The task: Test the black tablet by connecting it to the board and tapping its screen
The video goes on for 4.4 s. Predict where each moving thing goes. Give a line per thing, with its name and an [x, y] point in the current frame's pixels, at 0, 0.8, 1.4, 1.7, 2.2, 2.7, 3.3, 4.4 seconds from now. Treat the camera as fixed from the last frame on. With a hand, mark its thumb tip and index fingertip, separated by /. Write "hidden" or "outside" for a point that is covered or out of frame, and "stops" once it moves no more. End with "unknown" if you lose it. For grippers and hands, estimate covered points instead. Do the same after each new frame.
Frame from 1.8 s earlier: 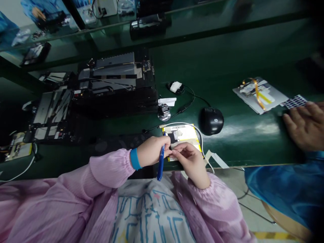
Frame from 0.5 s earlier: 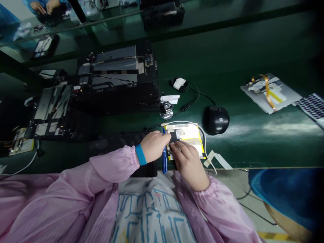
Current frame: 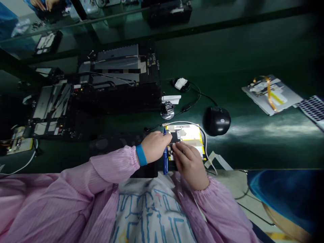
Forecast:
blue pen: [166, 153] [166, 153] [166, 153] [166, 152] [132, 159] [79, 161] [84, 158] [81, 162]
black tablet: [124, 147] [124, 147] [124, 147] [124, 147] [124, 147] [119, 159] [122, 160] [120, 161]
left hand: [164, 143]/[166, 146] [164, 143]/[167, 145] [164, 143]/[167, 145] [166, 142]/[167, 145] [146, 145]/[137, 148] [89, 147]/[83, 148] [92, 144]/[93, 144] [89, 148]/[90, 147]
right hand: [175, 154]/[171, 146] [174, 153]/[170, 146] [175, 153]/[171, 146] [174, 154]/[172, 146] [169, 157]/[169, 146] [163, 160]/[167, 147] [166, 144]/[172, 133] [131, 152]/[126, 139]

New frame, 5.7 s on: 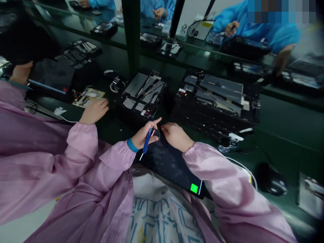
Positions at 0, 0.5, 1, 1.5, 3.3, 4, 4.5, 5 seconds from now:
blue pen: [148, 138] [146, 138] [150, 140] [149, 140] [146, 144] [146, 145] [149, 137] [149, 136]
black tablet: [171, 163] [172, 165] [178, 161] [180, 160] [178, 166] [177, 167] [179, 158] [180, 158]
clear protective film: [171, 163] [171, 163] [178, 185] [197, 187] hidden hidden [224, 146] [191, 162]
left hand: [160, 140]/[157, 131] [157, 139]/[156, 130] [161, 138]/[157, 132] [163, 138]/[156, 130] [159, 143]/[154, 136] [142, 140]/[140, 136] [162, 137]/[157, 129] [163, 137]/[158, 128]
right hand: [163, 128]/[160, 131] [166, 145]/[164, 148] [216, 191]/[212, 193] [234, 184]/[234, 184] unknown

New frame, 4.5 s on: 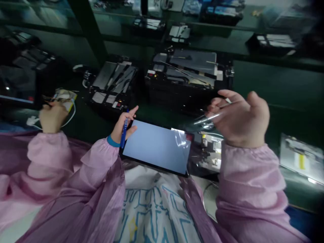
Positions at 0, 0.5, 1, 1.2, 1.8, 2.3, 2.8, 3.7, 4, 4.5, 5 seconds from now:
clear protective film: [198, 126] [157, 150] [163, 151] [158, 143] [159, 155] [158, 146] [156, 148] [158, 148] [158, 148] [158, 145] [162, 143]
white USB cable: [237, 147] [237, 147] [237, 147] [237, 147] [237, 147] [237, 147] [237, 147] [237, 147] [237, 147] [239, 147] [233, 164]
left hand: [138, 129]/[133, 122] [138, 129]/[133, 121] [138, 128]/[134, 121] [139, 132]/[133, 122] [136, 135]/[133, 122] [129, 130]/[132, 121] [130, 132]/[132, 123] unknown
right hand: [246, 95]/[218, 94] [186, 161]/[171, 134] [160, 231]/[139, 178] [168, 149]/[165, 132] [148, 164]/[146, 165] [160, 145]/[159, 131] [183, 165]/[180, 147] [162, 170]/[155, 164] [173, 165]/[168, 155] [207, 130]/[207, 134] [214, 148]/[209, 145]

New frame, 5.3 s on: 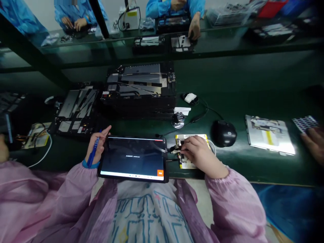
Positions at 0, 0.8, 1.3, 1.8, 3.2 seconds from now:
blue pen: [94, 151] [96, 150] [100, 150] [102, 148] [102, 146]
left hand: [103, 147]/[104, 138] [105, 145]/[106, 137] [110, 146]/[109, 138] [112, 147]/[111, 138] [113, 143]/[112, 136]
right hand: [182, 149]/[182, 150] [176, 158]/[175, 161] stops

